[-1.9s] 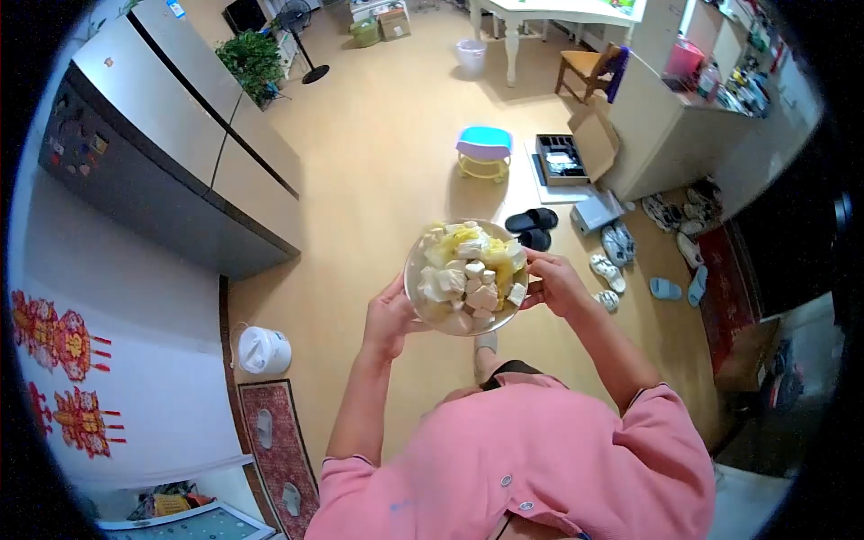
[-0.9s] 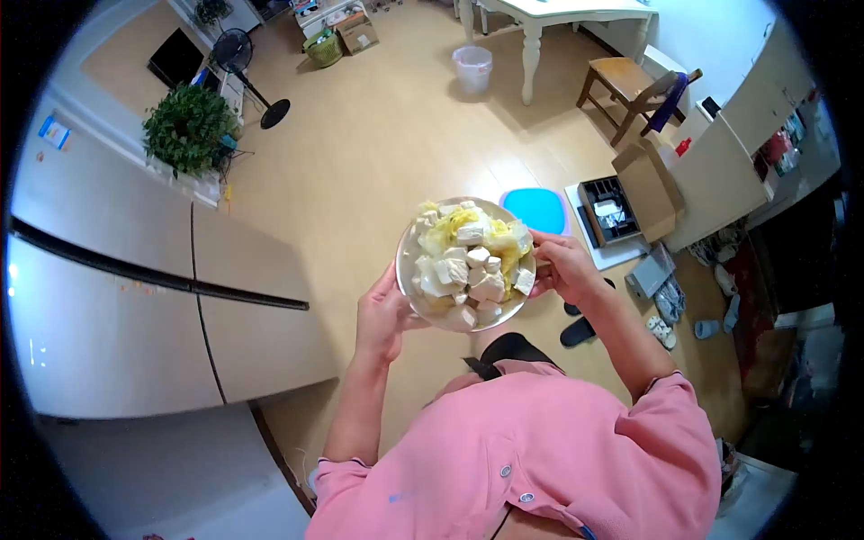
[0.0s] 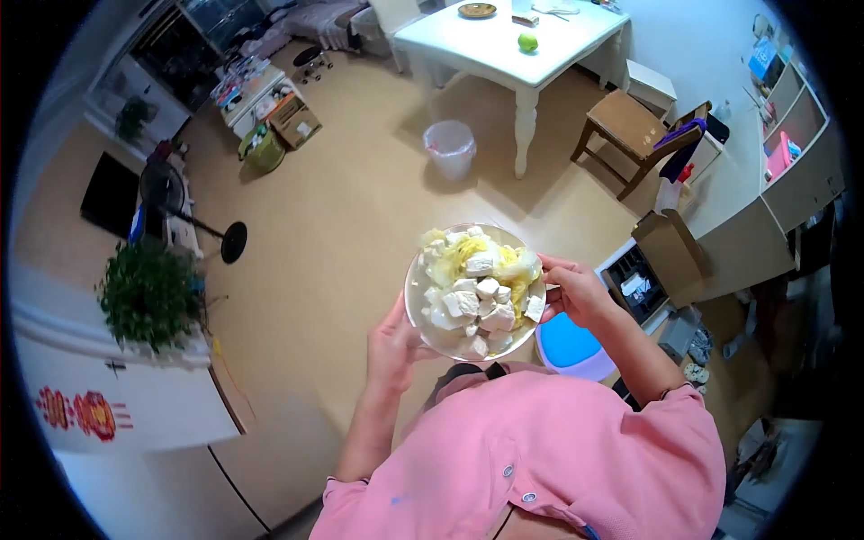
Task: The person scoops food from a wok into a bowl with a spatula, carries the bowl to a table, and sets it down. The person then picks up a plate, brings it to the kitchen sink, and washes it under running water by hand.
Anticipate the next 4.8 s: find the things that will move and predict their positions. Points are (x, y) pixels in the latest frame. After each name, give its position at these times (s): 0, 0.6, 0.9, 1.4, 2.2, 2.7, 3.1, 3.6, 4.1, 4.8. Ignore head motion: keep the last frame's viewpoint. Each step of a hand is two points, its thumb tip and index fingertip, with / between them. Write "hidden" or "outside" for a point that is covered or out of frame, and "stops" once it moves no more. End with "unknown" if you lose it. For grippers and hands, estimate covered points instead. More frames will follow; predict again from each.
white bowl of tofu and cabbage: (474, 292) (462, 106) (471, 58) (487, 26) (499, 28) (501, 33) stops
amber patterned glass plate: (477, 11) (477, 11) (477, 11) (477, 11) (477, 11) (477, 11) (477, 11) (479, 13) outside (573, 56)
left hand: (418, 332)/(414, 287) (418, 111)/(422, 101) (432, 65)/(435, 60) (460, 25)/(462, 23) (480, 25)/(481, 25) (482, 29)/(482, 29) (477, 32)/(479, 33) (470, 23)/(468, 24) (464, 7)/(463, 6) (545, 59)/(552, 61)
right hand: (548, 278)/(524, 258) (513, 98)/(498, 95) (511, 49)/(498, 48) (516, 22)/(511, 25) (521, 25)/(518, 29) (523, 32)/(520, 35) (524, 31)/(520, 34) (530, 26)/(529, 28) (529, 16)/(528, 16) (579, 81)/(586, 82)

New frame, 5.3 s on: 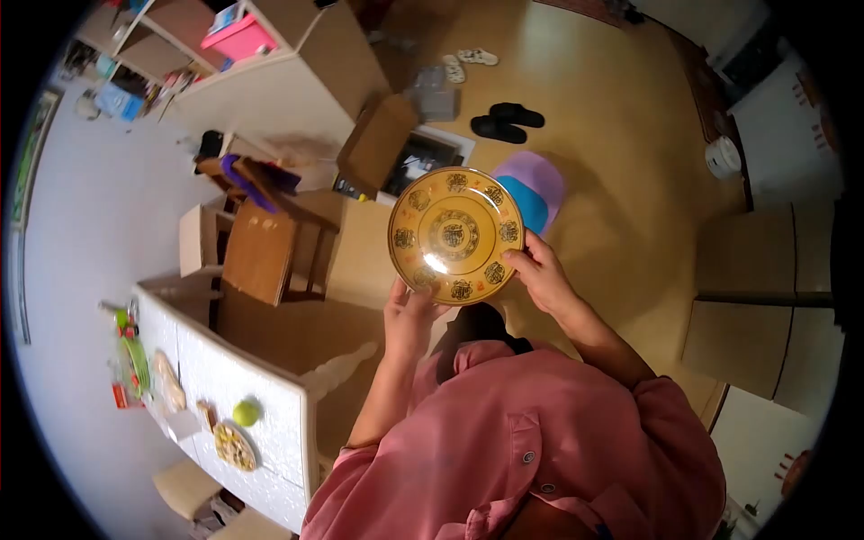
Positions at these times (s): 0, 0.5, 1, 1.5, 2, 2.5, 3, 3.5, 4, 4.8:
amber patterned glass plate: (456, 236) (537, 129) (612, 72) (658, 47) (644, 37) (641, 34) (684, 41) (691, 25) outside outside
left hand: (426, 287)/(421, 265) (512, 164)/(506, 146) (604, 99)/(594, 88) (655, 64)/(646, 57) (641, 54)/(630, 46) (641, 47)/(631, 41) (682, 49)/(674, 44) (691, 28)/(680, 23) outside outside
right hand: (505, 253)/(498, 230) (575, 154)/(568, 140) (641, 91)/(630, 81) (682, 66)/(671, 60) (665, 51)/(655, 46) (661, 46)/(652, 44) (699, 53)/(692, 51) (703, 39)/(698, 37) outside/(678, 0) outside

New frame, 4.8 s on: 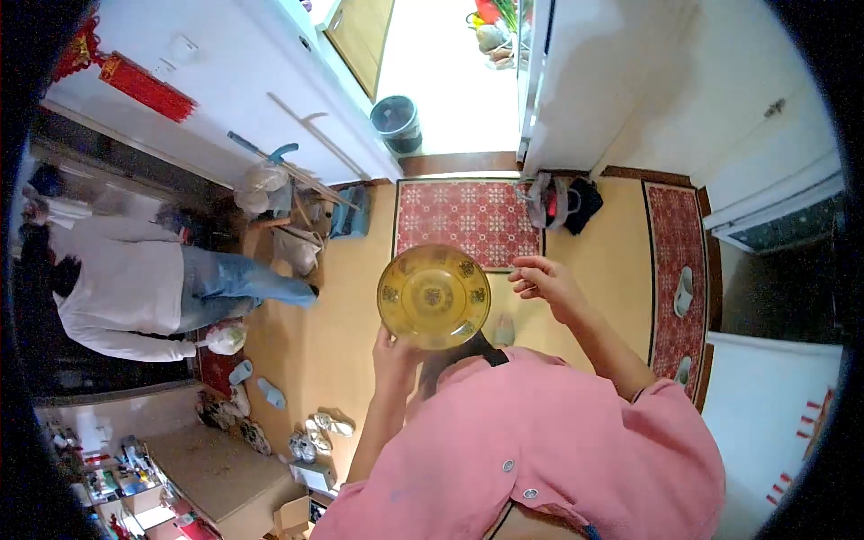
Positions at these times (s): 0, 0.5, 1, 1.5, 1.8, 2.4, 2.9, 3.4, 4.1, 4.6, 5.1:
amber patterned glass plate: (433, 297) (430, 100) (437, 10) outside outside outside outside outside outside outside outside
left hand: (416, 335)/(404, 312) (407, 118)/(405, 110) (424, 17)/(422, 16) outside outside outside outside outside outside outside outside
right hand: (522, 271)/(514, 265) (488, 86)/(486, 91) (465, 1)/(466, 3) outside outside outside outside outside outside outside outside

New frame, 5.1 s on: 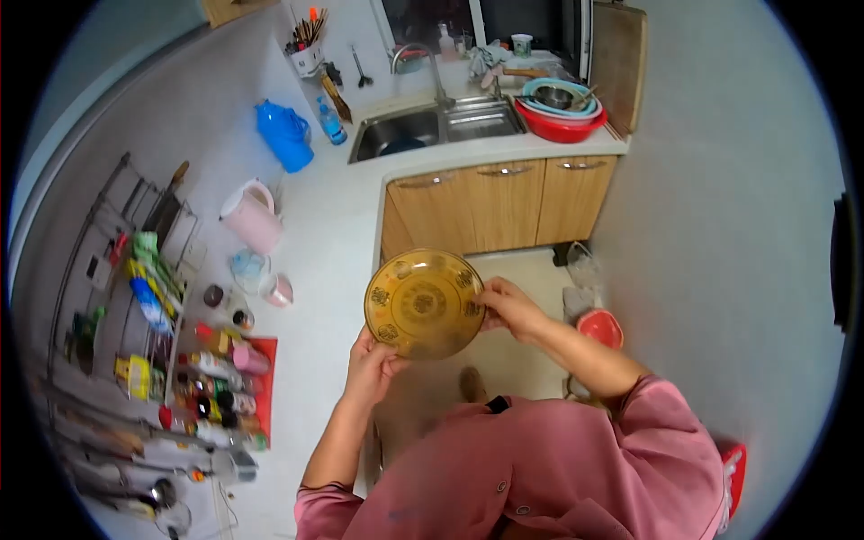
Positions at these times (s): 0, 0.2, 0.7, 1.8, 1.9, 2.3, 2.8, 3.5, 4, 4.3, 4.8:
amber patterned glass plate: (425, 304) (423, 230) (413, 160) (394, 112) (393, 110) (396, 107) (395, 125) (390, 109) (389, 112) (394, 118) (405, 114)
metal faucet handle: (447, 107) (447, 107) (447, 107) (439, 93) (443, 100) (444, 99) (440, 95) stops
left hand: (391, 348)/(392, 316) (386, 263)/(390, 240) (393, 177)/(394, 170) (383, 119)/(380, 119) (383, 117)/(381, 118) (389, 116)/(389, 116) (388, 132)/(383, 131) (389, 118)/(383, 119) (388, 123)/(380, 128) (390, 133)/(388, 138) (403, 128)/(406, 132)
right hand: (470, 295)/(473, 295) (465, 226)/(470, 225) (442, 150)/(442, 155) (431, 96)/(429, 89) (436, 103)/(434, 97) (443, 108)/(439, 100) (435, 108)/(437, 95) (408, 110)/(406, 113) (405, 111)/(402, 113) (410, 113)/(408, 116) (408, 111)/(414, 104)

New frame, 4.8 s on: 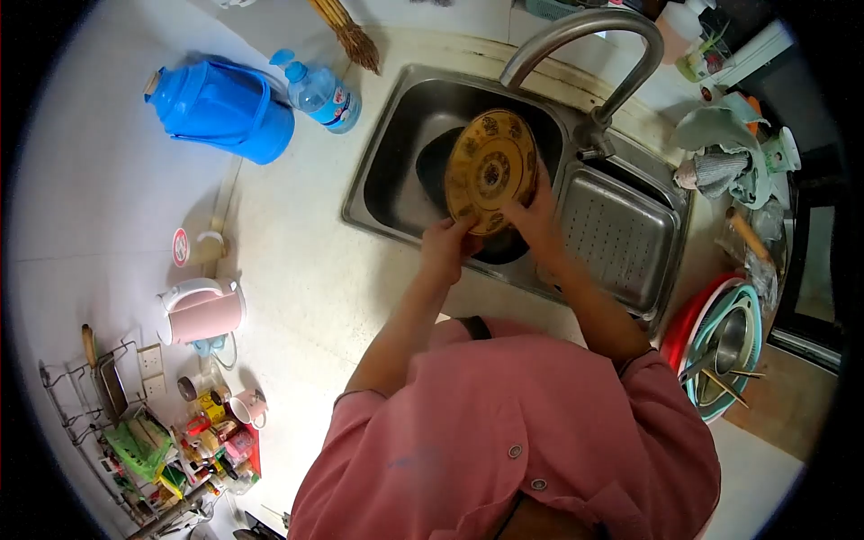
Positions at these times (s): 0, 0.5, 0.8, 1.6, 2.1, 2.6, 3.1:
amber patterned glass plate: (491, 173) (500, 190) (487, 180) (477, 146) (485, 171) (460, 181) (497, 169)
left hand: (470, 215)/(473, 216) (458, 198)/(462, 199) (439, 204)/(447, 195) (443, 180)/(447, 169) (455, 211)/(451, 199) (511, 225)/(506, 194) (518, 235)/(523, 202)
right hand: (496, 194)/(524, 154) (539, 191)/(550, 157) (556, 160)/(560, 140) (580, 175)/(593, 151) (538, 168)/(517, 165) (521, 174)/(488, 170) (543, 157)/(521, 159)

